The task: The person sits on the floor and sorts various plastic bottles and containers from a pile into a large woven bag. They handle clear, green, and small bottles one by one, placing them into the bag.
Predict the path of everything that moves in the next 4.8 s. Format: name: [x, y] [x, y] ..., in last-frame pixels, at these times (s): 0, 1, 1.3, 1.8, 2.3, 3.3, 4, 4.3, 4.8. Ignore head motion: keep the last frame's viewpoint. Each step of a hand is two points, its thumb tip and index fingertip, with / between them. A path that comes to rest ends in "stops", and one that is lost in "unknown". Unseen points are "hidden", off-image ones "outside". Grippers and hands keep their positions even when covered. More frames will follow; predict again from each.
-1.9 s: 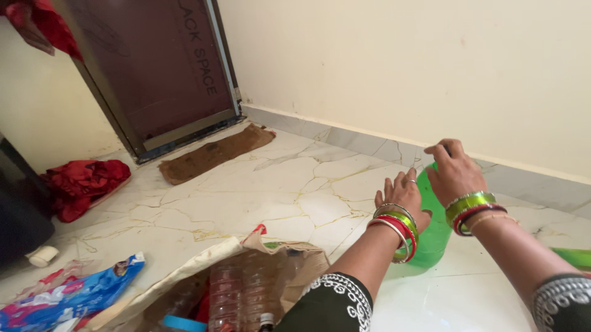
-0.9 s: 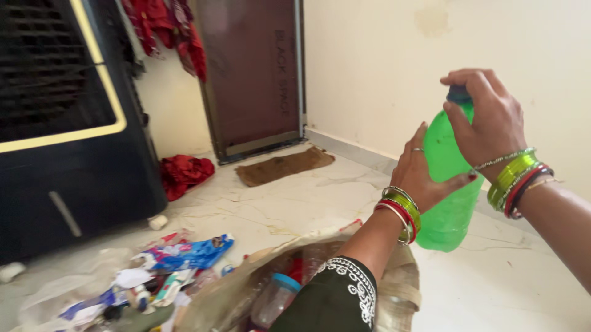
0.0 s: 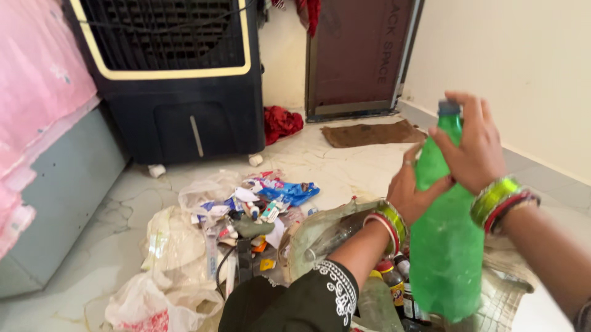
large green plastic bottle: [446, 219] [396, 272] [391, 265] [384, 260] [386, 258] [412, 275] [459, 284] [453, 283] [452, 289]
large woven bag: [397, 272] [397, 272] [397, 272] [425, 279] [401, 264] [406, 276] [405, 280] [399, 280] [403, 275]
left hand: [453, 182]/[422, 140] [372, 215]/[367, 203] [364, 218]/[365, 204] [363, 215]/[364, 191] [345, 184]/[349, 174] [418, 251]/[376, 213] [488, 268]/[449, 211] [482, 271]/[443, 213] [480, 279]/[454, 224]
right hand: [433, 130]/[451, 95] [378, 226]/[386, 205] [368, 233]/[381, 207] [362, 251]/[376, 206] [370, 253]/[379, 208] [450, 236]/[448, 223] [516, 225]/[505, 209] [493, 217]/[483, 206] [487, 216]/[468, 186]

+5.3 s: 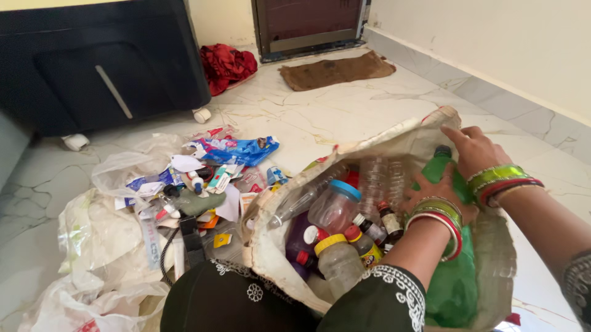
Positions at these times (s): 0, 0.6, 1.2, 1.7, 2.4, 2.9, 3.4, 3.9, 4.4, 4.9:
large green plastic bottle: [445, 242] [419, 234] [377, 222] [388, 228] [382, 227] [383, 215] [439, 181] [453, 177] [424, 146] [420, 138]
large woven bag: [383, 226] [383, 228] [390, 234] [389, 231] [388, 234] [395, 219] [441, 194] [448, 188] [457, 191] [461, 190]
left hand: [479, 214]/[449, 161] [368, 194]/[365, 176] [337, 215]/[336, 186] [322, 209]/[324, 170] [302, 227]/[273, 179] [319, 210]/[298, 204] [383, 184]/[365, 188] [380, 162]/[366, 172] [380, 163]/[370, 176] [372, 165]/[357, 126]
right hand: [462, 158]/[445, 125] [403, 192]/[427, 155] [358, 178]/[390, 147] [385, 198]/[403, 171] [345, 246]/[357, 200] [353, 267]/[355, 215] [418, 225]/[415, 187] [449, 187]/[485, 153] [422, 134]/[472, 154] [380, 151]/[422, 131]

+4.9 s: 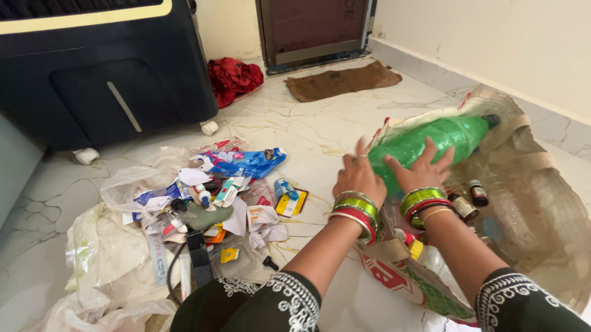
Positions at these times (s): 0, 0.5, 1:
large green plastic bottle: [428, 150] [444, 143] [426, 145]
left hand: [379, 181]/[363, 141] [384, 188]/[388, 151] [398, 217]/[391, 171]
right hand: [387, 164]/[429, 143] [390, 181]/[389, 152] [399, 208]/[411, 162]

